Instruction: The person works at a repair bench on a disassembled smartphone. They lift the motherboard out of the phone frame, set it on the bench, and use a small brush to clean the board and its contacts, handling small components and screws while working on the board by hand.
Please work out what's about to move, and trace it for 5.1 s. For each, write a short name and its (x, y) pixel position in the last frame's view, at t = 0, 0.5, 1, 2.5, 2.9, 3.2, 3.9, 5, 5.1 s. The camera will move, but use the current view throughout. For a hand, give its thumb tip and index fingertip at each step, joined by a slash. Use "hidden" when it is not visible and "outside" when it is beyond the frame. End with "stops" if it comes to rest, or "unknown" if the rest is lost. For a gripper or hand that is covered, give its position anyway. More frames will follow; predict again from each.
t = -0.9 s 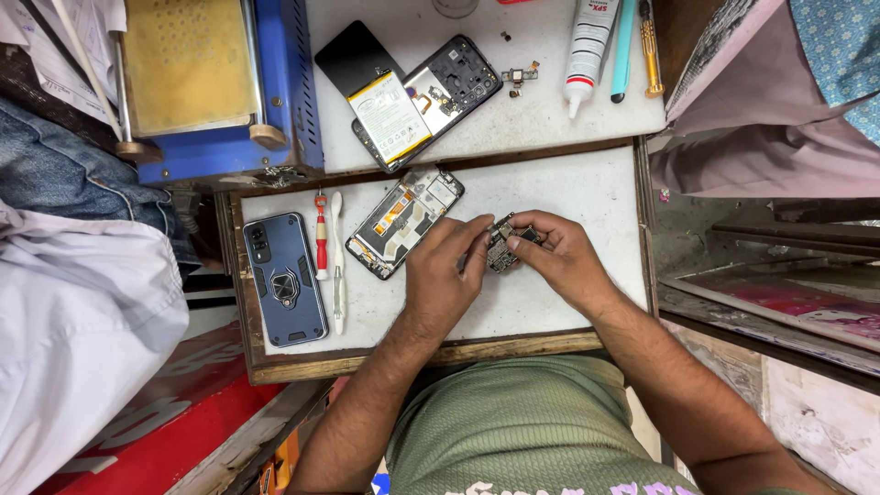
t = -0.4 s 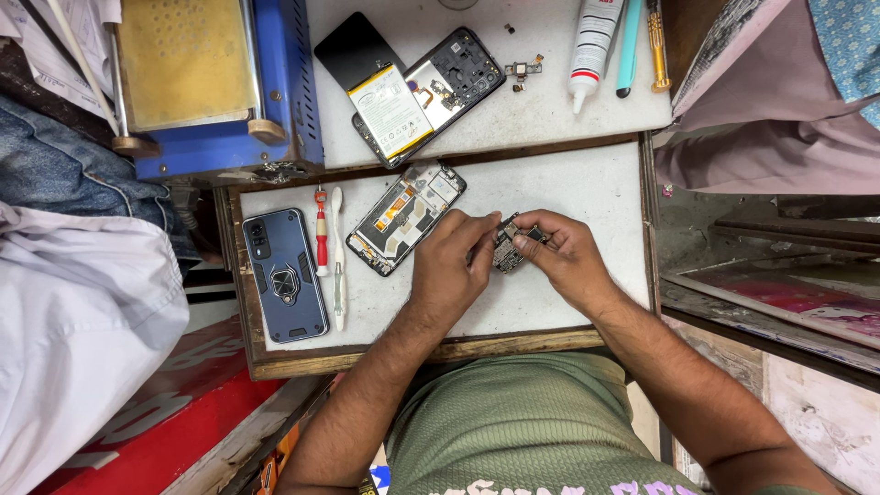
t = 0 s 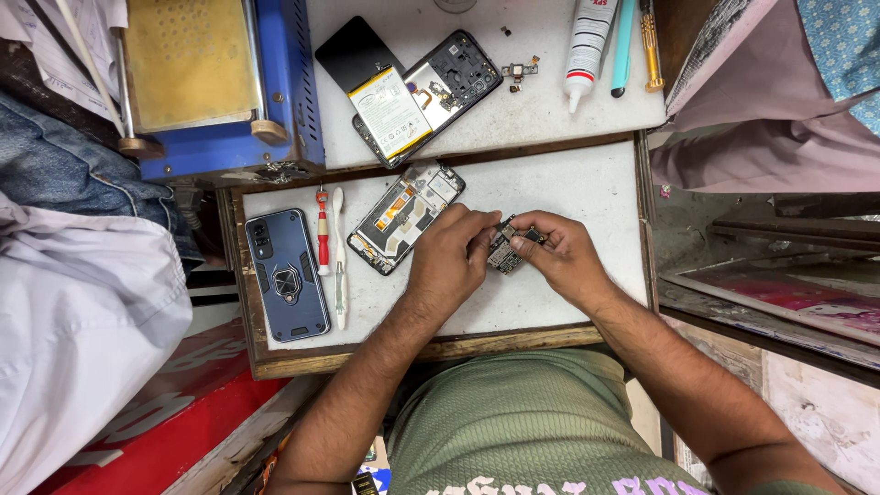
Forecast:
small dark phone motherboard: (507, 247) (502, 249) (504, 248) (506, 246) (506, 247) (504, 250) (509, 240) (521, 211) (523, 212)
tiny black phone component: hidden hidden hidden hidden hidden hidden (442, 240) (469, 235) (471, 230)
left hand: (490, 233)/(497, 218) (484, 234)/(487, 214) (486, 236)/(490, 214) (491, 240)/(489, 223) (488, 241)/(493, 222) (483, 237)/(491, 224) (440, 248)/(436, 238) (488, 224)/(485, 213) (490, 219)/(488, 210)
right hand: (515, 244)/(507, 232) (506, 246)/(506, 233) (507, 245)/(501, 230) (509, 244)/(502, 233) (508, 246)/(501, 234) (507, 247)/(502, 235) (512, 235)/(526, 198) (523, 211)/(523, 205) (521, 212)/(522, 206)

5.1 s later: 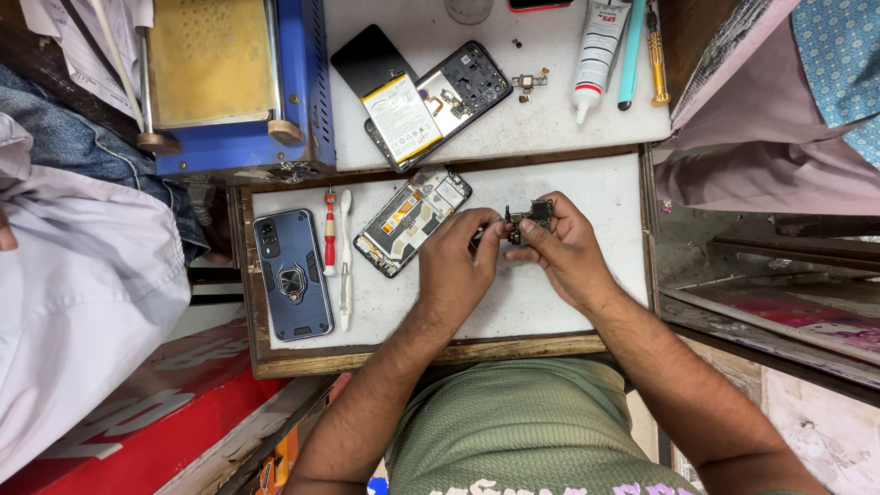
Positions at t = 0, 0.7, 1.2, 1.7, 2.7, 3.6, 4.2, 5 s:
left hand: (496, 228)/(494, 218) (501, 221)/(496, 211) (500, 225)/(500, 212) (505, 218)/(505, 214) (511, 229)/(509, 213) (510, 229)/(511, 214) (479, 242)/(483, 230) (492, 150)/(497, 146)

